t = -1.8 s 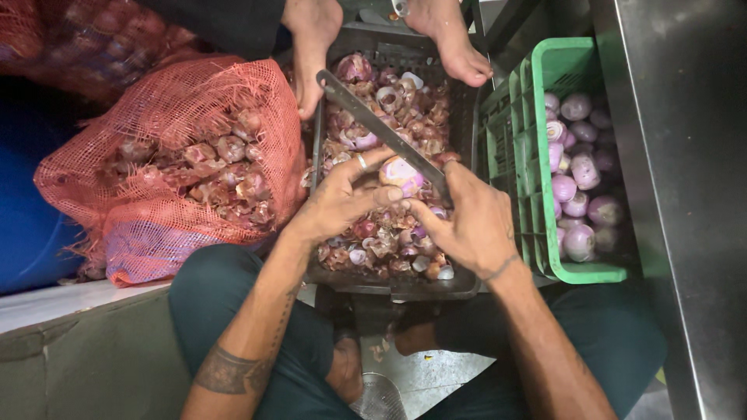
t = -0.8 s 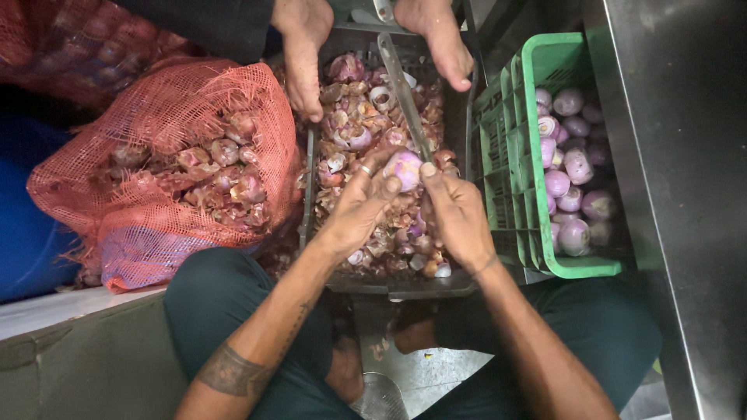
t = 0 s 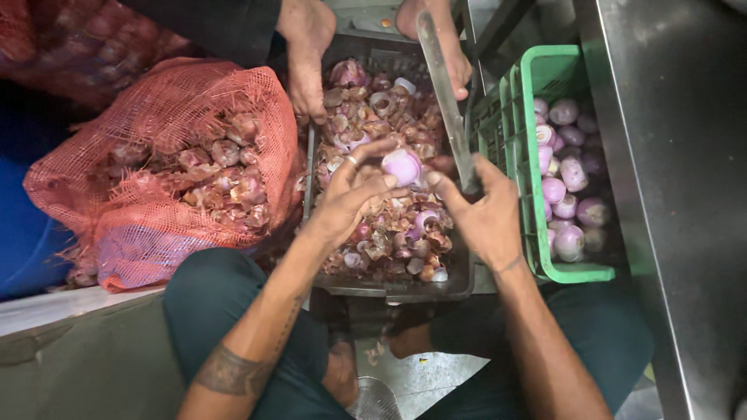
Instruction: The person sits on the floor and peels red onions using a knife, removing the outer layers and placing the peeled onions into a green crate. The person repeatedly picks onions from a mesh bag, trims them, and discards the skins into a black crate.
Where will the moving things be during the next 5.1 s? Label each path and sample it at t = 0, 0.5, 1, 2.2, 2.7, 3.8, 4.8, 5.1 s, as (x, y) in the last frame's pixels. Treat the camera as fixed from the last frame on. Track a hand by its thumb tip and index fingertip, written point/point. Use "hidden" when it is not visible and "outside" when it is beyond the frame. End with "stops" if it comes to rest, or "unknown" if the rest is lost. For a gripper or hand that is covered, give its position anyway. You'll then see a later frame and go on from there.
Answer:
long steel knife: (448, 105) (420, 106) (475, 94) (408, 118) (389, 147) (396, 135) (404, 126) (406, 127)
partly peeled purple onion: (402, 167) (404, 185) (402, 177) (402, 177) (396, 162) (406, 186) (399, 173) (398, 170)
left hand: (389, 180)/(395, 144) (405, 198)/(410, 168) (389, 182)/(398, 155) (374, 177)/(409, 151) (374, 173)/(389, 142) (384, 184)/(410, 163) (381, 187)/(395, 148) (385, 194)/(391, 147)
right hand: (436, 179)/(445, 175) (438, 190)/(442, 181) (459, 169)/(467, 181) (426, 186)/(429, 175) (415, 197)/(431, 212) (407, 213)/(427, 164) (409, 197)/(441, 192) (418, 191)/(435, 187)

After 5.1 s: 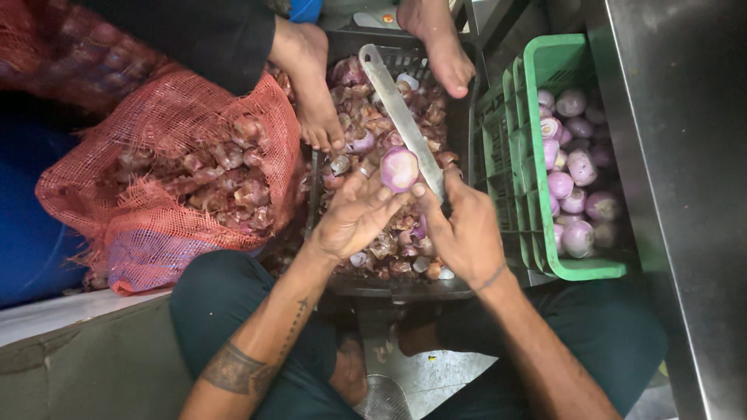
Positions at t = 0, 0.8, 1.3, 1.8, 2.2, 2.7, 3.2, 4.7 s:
long steel knife: (405, 125) (404, 132) (432, 114) (399, 139) (412, 132) (414, 120) (424, 121) (380, 216)
left hand: (385, 194)/(392, 145) (387, 179)/(385, 140) (391, 188)/(386, 139) (384, 176)/(396, 151) (385, 178)/(394, 151) (395, 198)/(397, 157) (410, 204)/(394, 161) (292, 181)/(267, 167)
right hand: (419, 191)/(437, 186) (432, 182)/(455, 227) (426, 188)/(455, 194) (412, 205)/(433, 181) (418, 193)/(442, 196) (429, 185)/(436, 199) (437, 177)/(429, 223) (393, 243)/(417, 244)

